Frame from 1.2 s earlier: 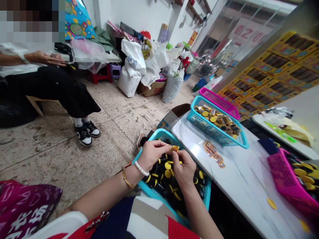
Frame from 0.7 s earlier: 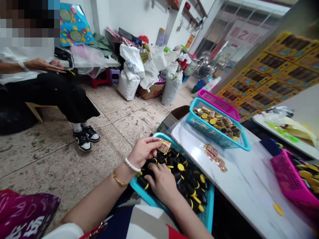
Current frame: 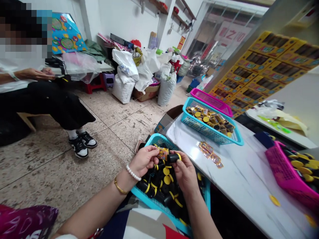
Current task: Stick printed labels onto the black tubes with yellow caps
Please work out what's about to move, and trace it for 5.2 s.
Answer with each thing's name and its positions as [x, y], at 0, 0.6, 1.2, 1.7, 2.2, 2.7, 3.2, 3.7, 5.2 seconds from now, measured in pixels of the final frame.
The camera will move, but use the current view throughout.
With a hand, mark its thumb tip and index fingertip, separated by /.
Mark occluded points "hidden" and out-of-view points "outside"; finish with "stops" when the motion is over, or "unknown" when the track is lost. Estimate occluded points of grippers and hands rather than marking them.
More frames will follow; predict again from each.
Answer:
printed gold label sleeve: [163, 153] [164, 153] [164, 158] [165, 158] [168, 164] [167, 164] [223, 116] hidden hidden
black tube with yellow cap: [174, 158] [173, 155] [167, 160] [167, 160] [169, 165] [167, 164] [223, 116] hidden hidden
left hand: [161, 149]/[159, 151] [163, 150]/[161, 152] [169, 158]/[168, 153] [168, 157]/[167, 157] [168, 158]/[166, 163] [167, 156]/[165, 164] [163, 150]/[162, 152] [163, 152]/[163, 155] [169, 157]/[168, 163]
right hand: [177, 158]/[176, 152] [174, 156]/[176, 152] [171, 168]/[169, 158] [169, 162]/[167, 158] [172, 166]/[172, 163] [169, 168]/[169, 158] [221, 123]/[234, 113] [209, 149]/[208, 148] [178, 162]/[177, 167]

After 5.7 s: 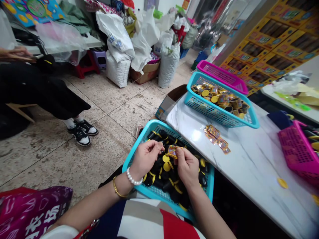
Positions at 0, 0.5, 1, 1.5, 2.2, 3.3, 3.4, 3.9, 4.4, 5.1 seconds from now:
printed gold label sleeve: [173, 151] [171, 151] [171, 152] [170, 151] [170, 149] [162, 146] [163, 147] [166, 148] [167, 151] [170, 150]
left hand: [163, 143]/[164, 151] [168, 149]/[168, 153] [167, 148]/[167, 149] [167, 148]/[167, 149] [168, 149]/[167, 151] [162, 143]/[159, 144] [161, 143]/[158, 144] [163, 144]/[162, 145] [166, 145]/[164, 148] [165, 145]/[164, 145]
right hand: [177, 150]/[175, 160] [174, 152]/[172, 160] [175, 153]/[175, 162] [170, 155]/[169, 159] [172, 153]/[171, 160] [163, 171]/[158, 164] [163, 173]/[158, 164] [159, 189]/[155, 177] [185, 155]/[181, 149] [178, 157]/[180, 150]

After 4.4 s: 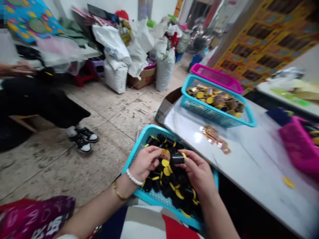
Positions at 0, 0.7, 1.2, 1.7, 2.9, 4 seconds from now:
printed gold label sleeve: [165, 155] [168, 154] [182, 154] [204, 142] [194, 156] [184, 154]
black tube with yellow cap: [178, 158] [174, 155] [187, 158] [208, 145] [196, 160] [186, 157]
left hand: [164, 149]/[162, 152] [163, 149]/[163, 149] [192, 157]/[184, 151] [219, 146]/[209, 142] [199, 149]/[189, 156] [192, 154]/[184, 156]
right hand: [183, 158]/[179, 152] [176, 160]/[178, 153] [189, 164]/[193, 152] [207, 152]/[208, 145] [204, 163]/[203, 160] [190, 161]/[188, 150]

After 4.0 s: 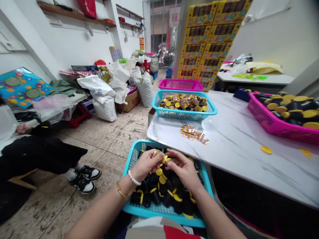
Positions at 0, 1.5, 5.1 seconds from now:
printed gold label sleeve: hidden [190, 135] [157, 175]
left hand: [166, 155]/[164, 160] [136, 159]/[139, 160] [154, 165]/[156, 167]
right hand: [168, 162]/[166, 153] [190, 139]/[189, 138] [153, 166]/[157, 172]

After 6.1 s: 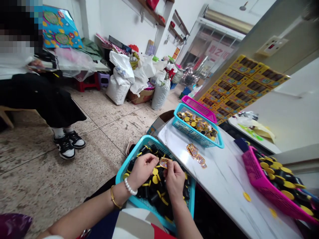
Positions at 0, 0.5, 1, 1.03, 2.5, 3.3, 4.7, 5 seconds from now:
printed gold label sleeve: [164, 162] [161, 161] [155, 158] [155, 158] [158, 161] stops
black tube with yellow cap: hidden hidden hidden hidden [166, 164] [160, 166] stops
left hand: [159, 158]/[158, 164] [160, 160]/[160, 161] [155, 153]/[153, 156] [155, 153]/[153, 155] [158, 157]/[156, 160] [162, 165]/[162, 161] [159, 157]/[159, 167] [161, 160]/[160, 166]
right hand: [169, 160]/[166, 170] [162, 164]/[160, 168] [150, 185]/[145, 180] [148, 191]/[143, 184] [163, 166]/[170, 161] [164, 172]/[163, 164] [161, 171]/[162, 166] [164, 170]/[165, 168]

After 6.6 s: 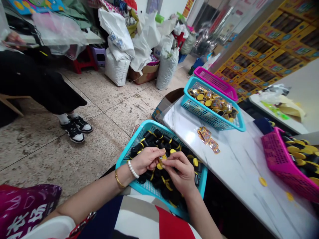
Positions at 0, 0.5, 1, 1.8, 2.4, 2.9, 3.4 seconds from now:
printed gold label sleeve: [162, 159] [170, 148] [172, 155] [168, 150] [173, 151] hidden hidden
black tube with yellow cap: [163, 160] [172, 149] [172, 157] [169, 151] [175, 151] hidden hidden
left hand: [167, 149]/[162, 158] [176, 152]/[171, 148] [173, 150]/[170, 155] [168, 147]/[167, 146] [165, 145]/[165, 147] stops
right hand: [165, 165]/[163, 163] [173, 155]/[174, 151] [177, 159]/[177, 156] [170, 156]/[171, 148] [181, 156]/[180, 149] [234, 125]/[233, 124] [209, 136]/[208, 136]

